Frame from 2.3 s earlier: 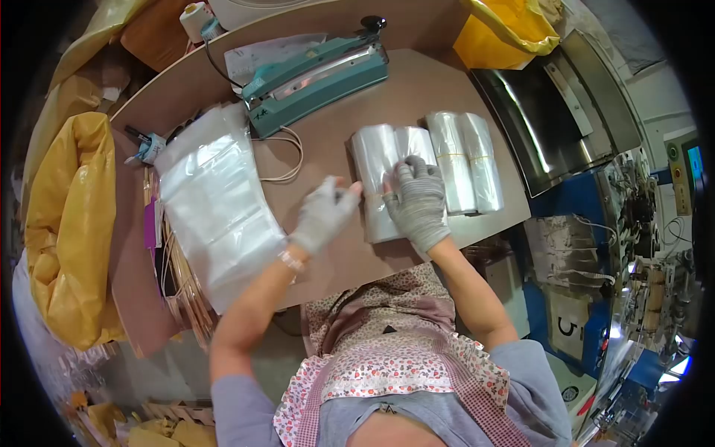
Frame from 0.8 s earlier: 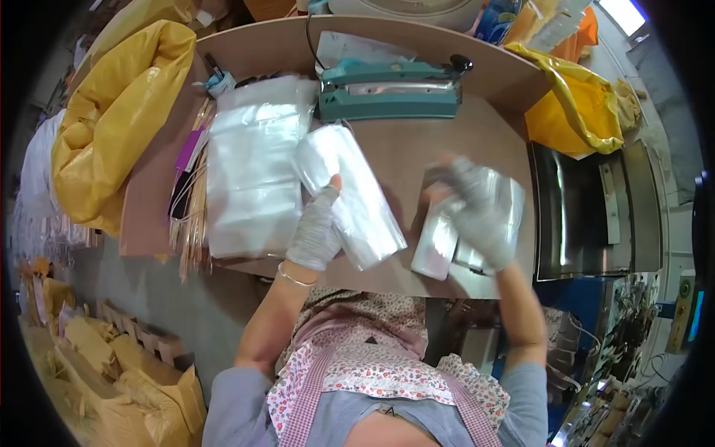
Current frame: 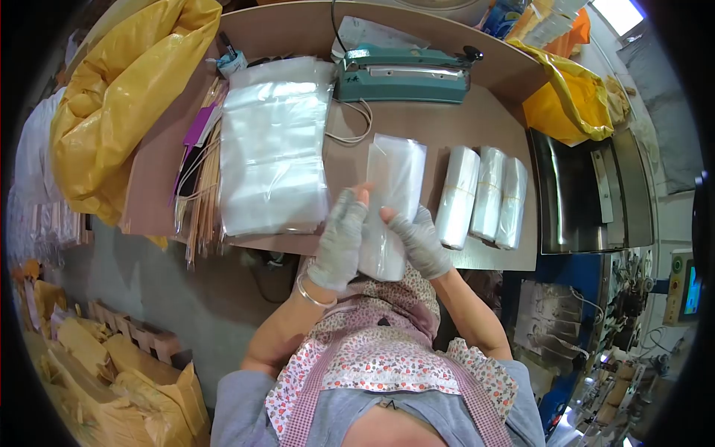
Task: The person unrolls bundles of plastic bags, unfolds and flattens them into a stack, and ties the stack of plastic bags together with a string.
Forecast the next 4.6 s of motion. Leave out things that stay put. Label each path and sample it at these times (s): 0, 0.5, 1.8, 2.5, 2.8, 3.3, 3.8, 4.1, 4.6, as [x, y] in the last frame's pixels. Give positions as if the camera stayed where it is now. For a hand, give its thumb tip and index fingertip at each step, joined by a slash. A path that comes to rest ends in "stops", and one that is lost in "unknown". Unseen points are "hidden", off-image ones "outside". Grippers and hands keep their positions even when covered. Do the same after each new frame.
bundle of clear plastic bags: [390, 207] [388, 233] [412, 237] [374, 267] [368, 271] [408, 278] [453, 278] [445, 287] [301, 190]
left hand: [362, 194]/[376, 196] [365, 214]/[372, 212] [400, 226]/[390, 214] [333, 241]/[337, 229] [297, 232]/[318, 227] [350, 243]/[367, 238] [364, 249]/[382, 229] [371, 266]/[395, 259] [254, 110]/[266, 94]
right hand: [386, 215]/[381, 197] [403, 226]/[383, 213] [429, 270]/[452, 252] [416, 259]/[386, 229] [414, 271]/[378, 250] [436, 274]/[417, 249] [517, 275]/[503, 258] [523, 276]/[513, 261] [391, 230]/[390, 211]

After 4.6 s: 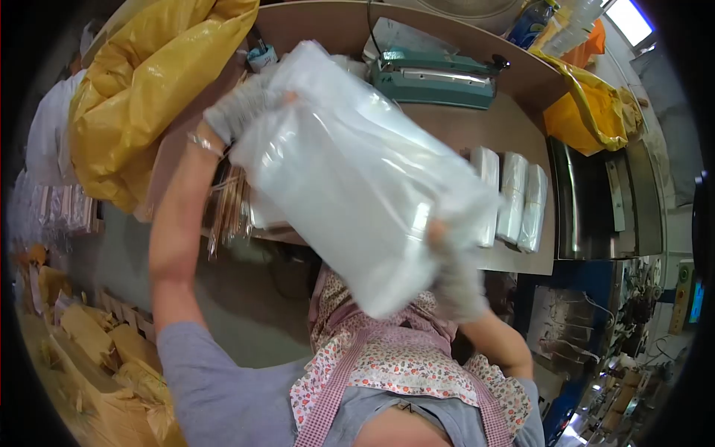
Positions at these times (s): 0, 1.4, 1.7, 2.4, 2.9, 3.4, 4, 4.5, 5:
bundle of clear plastic bags: [360, 179] [324, 133] [322, 134] [310, 137] stops
bundle of clear plastic bags: [485, 190] [485, 190] [485, 190] [464, 186] [449, 219] [445, 150] [450, 160] [433, 199] [437, 221]
left hand: [300, 99]/[310, 85] [317, 65]/[313, 52] [316, 65]/[312, 52] [442, 189]/[439, 187] [444, 184]/[450, 195] [408, 117]/[418, 131] [420, 130]/[430, 138] [436, 196]/[424, 183] [416, 205]/[420, 203]
right hand: [439, 224]/[431, 207] [366, 153]/[367, 157] [360, 184]/[361, 187] [450, 202]/[481, 182] [465, 217]/[466, 211] [516, 265]/[513, 260] [493, 163]/[478, 164] [433, 226]/[447, 201] [451, 232]/[435, 219]

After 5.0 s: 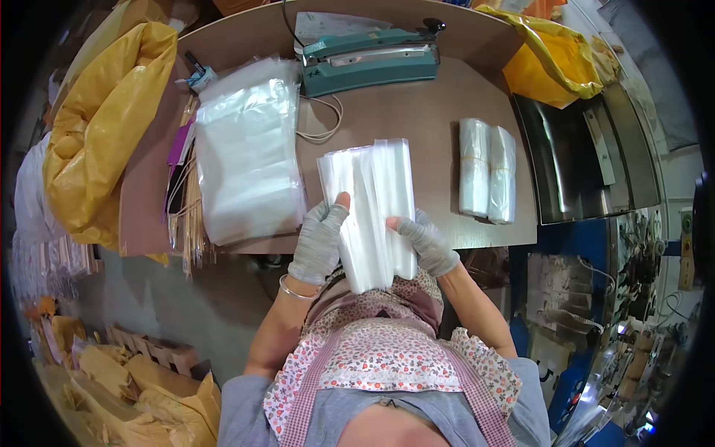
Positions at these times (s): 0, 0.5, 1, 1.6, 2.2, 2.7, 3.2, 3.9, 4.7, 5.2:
bundle of clear plastic bags: [370, 215] [366, 224] [347, 229] [416, 257] [439, 268] [279, 192] [248, 149] [248, 159] [263, 151] [247, 153]
left hand: [349, 201]/[355, 197] [361, 213]/[356, 191] [319, 209]/[323, 197] [360, 237]/[380, 220] [333, 244]/[355, 236] [192, 121]/[199, 112] [229, 74]/[222, 66] [215, 101]/[212, 100] [262, 80]/[231, 50] [248, 110]/[250, 94]
right hand: [392, 222]/[381, 209] [390, 218]/[374, 210] [407, 215]/[377, 209] [461, 246]/[433, 239] [543, 256]/[518, 232] [352, 214]/[344, 200] [263, 182]/[264, 185] [265, 193]/[267, 195] [243, 223]/[240, 229] [273, 202]/[260, 178]

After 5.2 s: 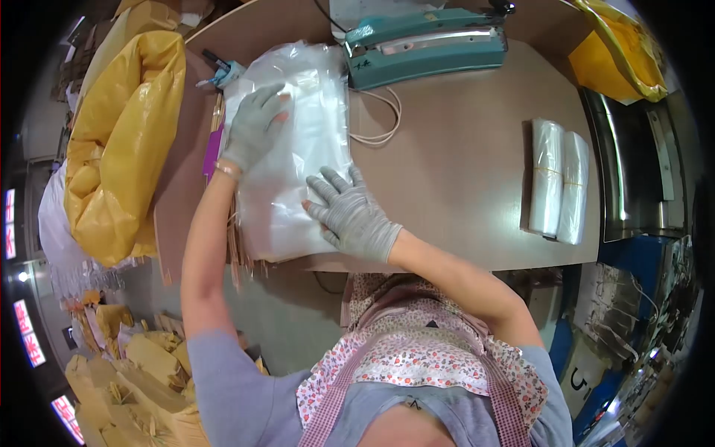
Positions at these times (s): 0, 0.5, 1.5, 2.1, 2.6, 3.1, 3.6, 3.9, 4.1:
bundle of clear plastic bags: [545, 177] [545, 177] [480, 170] [466, 193] [447, 182] [447, 233] [446, 249] [439, 254] [443, 250]
left hand: [287, 115]/[285, 96] [288, 105]/[281, 76] [506, 181]/[507, 184] [506, 243]/[495, 193] [487, 215]/[478, 187] [462, 257]/[449, 234] [414, 272]/[430, 254] [428, 279]/[437, 260] [437, 267]/[436, 248]
right hand: [327, 224]/[311, 197] [431, 197]/[441, 152] [511, 206]/[520, 178] [579, 102]/[585, 100] [587, 113]/[575, 104] [462, 270]/[466, 233] [488, 286]/[480, 242] [485, 289]/[478, 240] [495, 272]/[481, 224]

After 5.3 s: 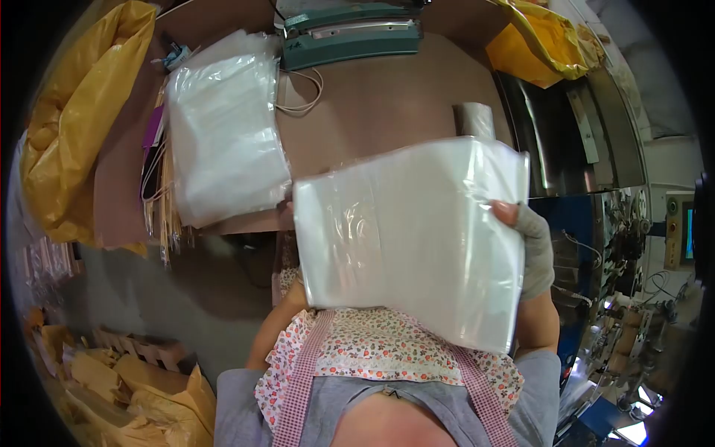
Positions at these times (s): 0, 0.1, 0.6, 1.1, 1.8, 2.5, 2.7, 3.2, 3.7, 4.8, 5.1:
bundle of clear plastic bags: [413, 237] [422, 248] [426, 269] [437, 275] [458, 308] [331, 172] [236, 127] [234, 140] [223, 124] stops
bundle of clear plastic bags: [478, 123] [478, 123] [478, 123] [478, 123] [478, 123] [478, 123] [478, 123] [478, 123] [476, 141] [340, 116] [365, 135]
left hand: [302, 207]/[352, 196] [292, 206]/[342, 193] [261, 216]/[327, 201] [350, 247]/[352, 227] [348, 231]/[405, 226] [189, 97]/[203, 76] [187, 50]/[184, 50] [220, 48]/[213, 33] [339, 76]/[337, 73] [339, 76]/[346, 84] [366, 96]/[364, 99]
right hand: [506, 208]/[470, 204] [519, 223]/[487, 210] [533, 257]/[500, 251] [530, 267]/[496, 253] [545, 304]/[521, 283] [434, 239]/[413, 216] [245, 175]/[250, 170] [243, 195]/[244, 203] [474, 149]/[499, 139] [550, 87]/[549, 90] [507, 54]/[504, 41]

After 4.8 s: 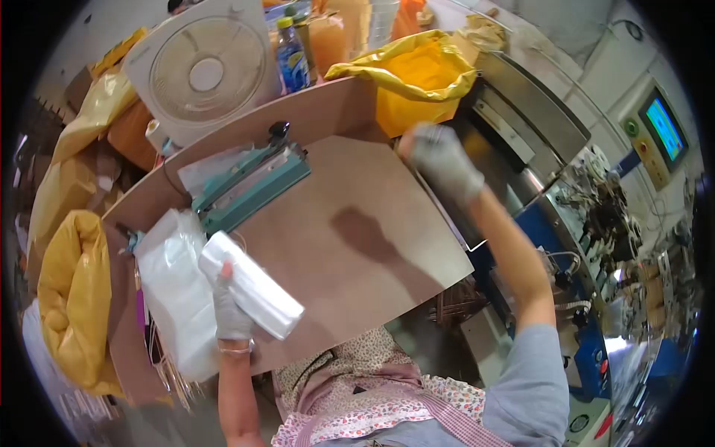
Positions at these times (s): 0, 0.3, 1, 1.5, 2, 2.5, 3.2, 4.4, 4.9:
bundle of clear plastic bags: [252, 284] [277, 290] [290, 331] [306, 342] [315, 345] [319, 348] [298, 357] [348, 391] [294, 384]
left hand: [229, 263]/[245, 257] [258, 266]/[265, 260] [282, 309]/[288, 303] [289, 330]/[298, 322] [301, 342]/[299, 329] [290, 342]/[299, 338] [279, 356]/[277, 344] [256, 359]/[302, 342] [244, 355]/[255, 343]
right hand: [411, 151]/[412, 154] [358, 145]/[354, 130] [310, 343]/[298, 325] [309, 351]/[308, 309] [331, 338]/[314, 330] [336, 338]/[325, 332] [348, 314]/[327, 312] [416, 374]/[406, 342] [395, 384]/[379, 352]

